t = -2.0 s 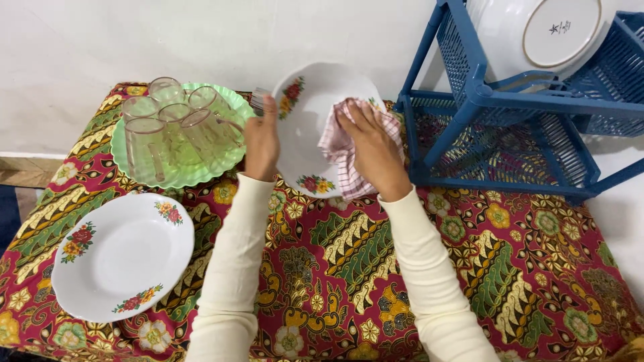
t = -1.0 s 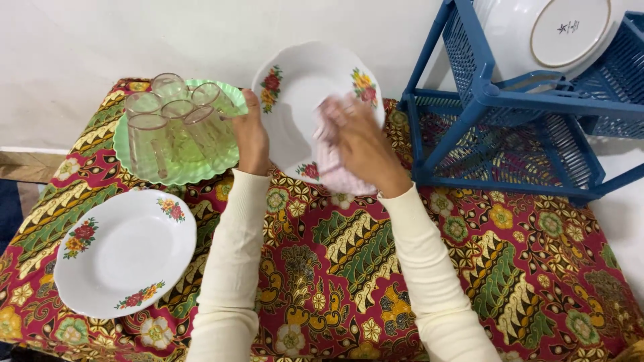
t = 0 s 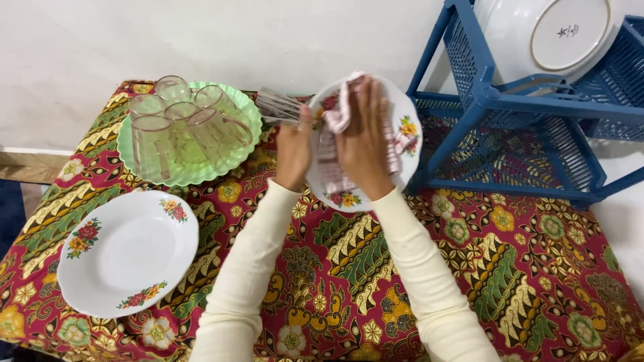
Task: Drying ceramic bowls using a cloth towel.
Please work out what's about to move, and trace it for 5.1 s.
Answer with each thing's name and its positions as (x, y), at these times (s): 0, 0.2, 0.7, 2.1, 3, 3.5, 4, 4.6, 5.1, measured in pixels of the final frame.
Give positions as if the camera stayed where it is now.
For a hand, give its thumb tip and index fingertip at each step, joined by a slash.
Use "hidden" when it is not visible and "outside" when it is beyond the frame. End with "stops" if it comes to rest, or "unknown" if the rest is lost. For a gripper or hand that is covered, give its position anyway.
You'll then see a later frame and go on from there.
white ceramic bowl with floral rim: (362, 143) (349, 125) (338, 122) (330, 123) (352, 131) (349, 141) (322, 85) (332, 91) (316, 90)
red and white checkered towel: (352, 131) (328, 168) (372, 137) (351, 172) (420, 116) (381, 105) (350, 166) (339, 185) (362, 144)
left hand: (308, 105)/(317, 144) (288, 99)/(304, 136) (265, 92)/(284, 134) (267, 80)/(278, 123) (309, 111)/(309, 133) (326, 129)/(326, 148) (257, 118)/(284, 131) (265, 114)/(289, 131) (257, 115)/(281, 126)
right hand: (332, 119)/(348, 84) (300, 160)/(294, 132) (355, 122)/(359, 87) (317, 204)/(300, 171) (412, 91)/(411, 100) (371, 107)/(380, 77) (386, 115)/(371, 110) (368, 129)/(353, 137) (357, 132)/(372, 117)

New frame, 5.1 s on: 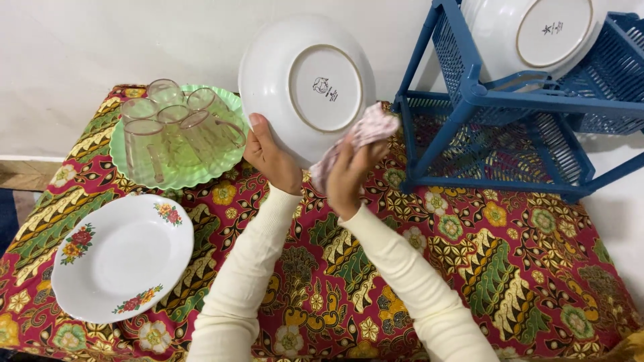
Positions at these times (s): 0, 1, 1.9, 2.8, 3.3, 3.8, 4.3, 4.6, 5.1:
white ceramic bowl with floral rim: (308, 90) (298, 88) (350, 138) (307, 92) (331, 108) (294, 92) (322, 108) (294, 92) (340, 135)
red and white checkered towel: (354, 143) (344, 158) (375, 128) (346, 139) (357, 130) (330, 145) (342, 144) (320, 154) (360, 137)
left hand: (249, 116)/(274, 127) (221, 105)/(248, 113) (318, 125)/(312, 157) (243, 104)/(263, 135) (270, 109)/(288, 135) (226, 101)/(251, 125) (260, 103)/(274, 131) (217, 98)/(241, 121) (304, 114)/(310, 146)
right hand: (349, 131)/(364, 116) (321, 179)/(320, 154) (367, 132)/(363, 115) (341, 132)/(346, 111) (350, 127)/(352, 103) (326, 145)/(326, 124) (325, 145)/(323, 125) (315, 156)/(311, 137) (354, 124)/(350, 104)

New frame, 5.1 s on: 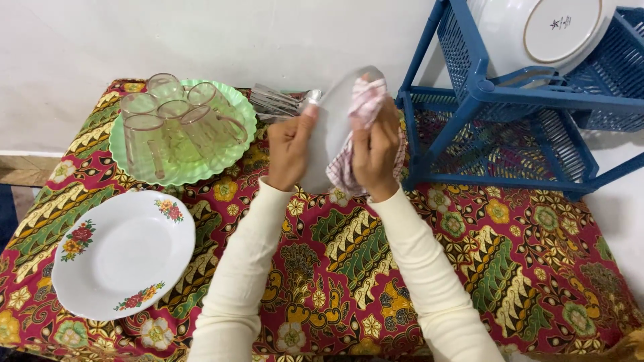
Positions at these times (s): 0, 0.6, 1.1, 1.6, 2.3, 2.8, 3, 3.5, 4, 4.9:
white ceramic bowl with floral rim: (342, 131) (301, 94) (307, 95) (336, 134) (346, 125) (350, 127) (356, 129) (359, 141) (372, 161) (341, 91)
red and white checkered towel: (362, 133) (343, 156) (353, 146) (374, 142) (374, 140) (377, 145) (383, 132) (392, 126) (406, 156) (369, 175)
left hand: (305, 109)/(311, 141) (230, 94)/(254, 100) (229, 92)/(247, 116) (303, 113)/(298, 150) (309, 118)/(298, 153) (318, 122)/(311, 152) (325, 124)/(318, 153) (331, 135)/(321, 161) (352, 184)/(345, 169) (326, 119)/(304, 119)
right hand: (357, 119)/(352, 99) (291, 178)/(290, 149) (353, 141)/(346, 136) (337, 140)/(338, 107) (356, 135)/(357, 108) (352, 134)/(353, 107) (385, 108)/(381, 91) (400, 115)/(394, 85) (379, 122)/(388, 141) (404, 123)/(374, 104)

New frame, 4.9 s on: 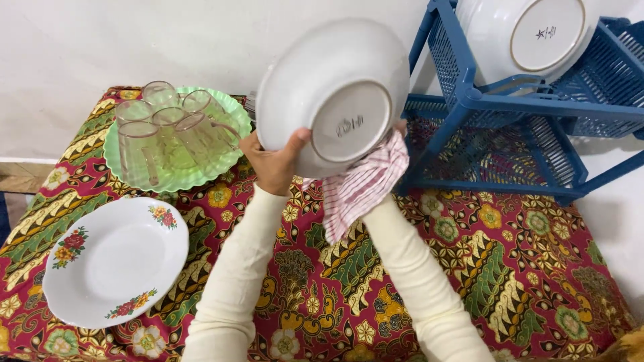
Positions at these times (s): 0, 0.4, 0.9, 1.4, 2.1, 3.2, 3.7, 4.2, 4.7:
white ceramic bowl with floral rim: (334, 99) (327, 97) (309, 113) (357, 139) (334, 111) (342, 115) (325, 111) (334, 138) (329, 167)
red and white checkered towel: (362, 181) (346, 182) (365, 165) (398, 152) (353, 132) (331, 164) (337, 166) (337, 167) (332, 195)
left hand: (319, 126)/(297, 126) (285, 113)/(291, 121) (280, 104)/(296, 108) (297, 109)/(325, 114) (248, 116)/(286, 101) (267, 101)/(309, 103) (237, 95)/(279, 97) (287, 116)/(306, 118) (292, 136)/(304, 142)
right hand: (396, 129)/(367, 111) (359, 133)/(356, 130) (307, 158)/(311, 158) (405, 100)/(427, 101) (337, 128)/(340, 97) (285, 181)/(280, 139) (306, 189)/(293, 148) (344, 135)/(341, 109) (345, 157)/(345, 151)

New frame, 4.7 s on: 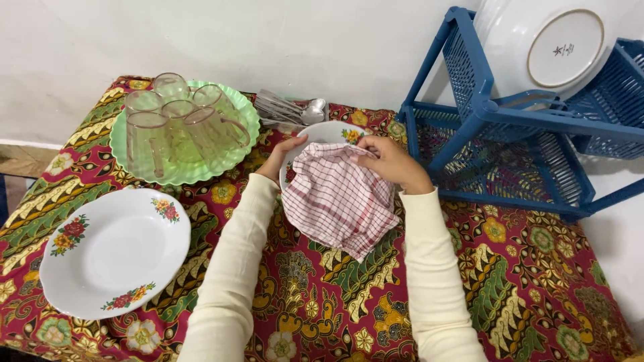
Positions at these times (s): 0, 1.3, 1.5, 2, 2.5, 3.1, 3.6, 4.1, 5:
white ceramic bowl with floral rim: (335, 169) (332, 203) (332, 203) (332, 203) (332, 203) (332, 203) (329, 202) (357, 132) (368, 110)
red and white checkered towel: (337, 198) (363, 170) (334, 160) (344, 145) (336, 191) (343, 157) (314, 169) (356, 100) (380, 156)
left hand: (300, 137)/(311, 143) (345, 152)/(338, 135) (309, 108)/(308, 128) (256, 133)/(274, 132) (319, 139)/(347, 126) (338, 142)/(338, 138) (297, 184)/(289, 180) (298, 139)/(302, 114) (321, 151)/(303, 86)
right hand: (353, 161)/(353, 155) (361, 142)/(361, 140) (365, 173)/(364, 154) (424, 148)/(424, 151) (344, 139)/(348, 136) (367, 183)/(362, 151) (320, 187)/(314, 167) (357, 134)/(344, 105) (397, 174)/(368, 157)

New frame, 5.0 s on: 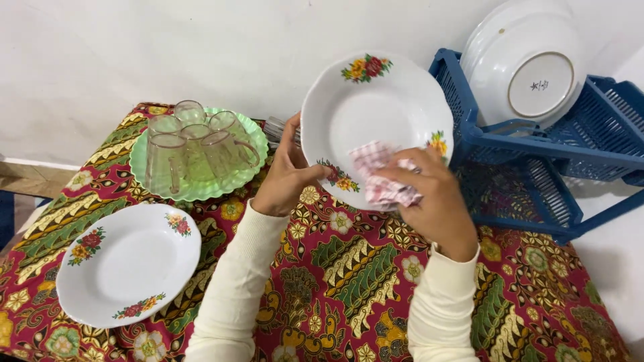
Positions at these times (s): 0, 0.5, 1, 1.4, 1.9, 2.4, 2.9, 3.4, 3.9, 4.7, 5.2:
white ceramic bowl with floral rim: (376, 131) (392, 126) (414, 161) (383, 137) (355, 123) (339, 125) (354, 148) (378, 148) (380, 150) (360, 154) (319, 113)
red and white checkered towel: (384, 175) (348, 166) (361, 152) (422, 140) (389, 154) (354, 187) (444, 191) (439, 114) (428, 126) (396, 131) (315, 173)
left hand: (331, 169)/(315, 113) (317, 182)/(327, 133) (330, 192)/(344, 151) (306, 186)/(322, 136) (282, 180)/(294, 125) (263, 172)/(274, 117) (256, 129)/(275, 114) (353, 184)/(337, 195) (307, 163)/(321, 190) (315, 149)/(326, 177) (246, 124)/(259, 122)
right hand: (400, 191)/(373, 175) (337, 190)/(327, 152) (345, 166)/(353, 133) (411, 171)/(407, 123) (397, 177)/(374, 133) (335, 249)/(326, 169) (409, 197)/(431, 167) (401, 161)/(430, 113) (422, 143)/(433, 110) (391, 144)/(380, 116) (296, 193)/(290, 176)

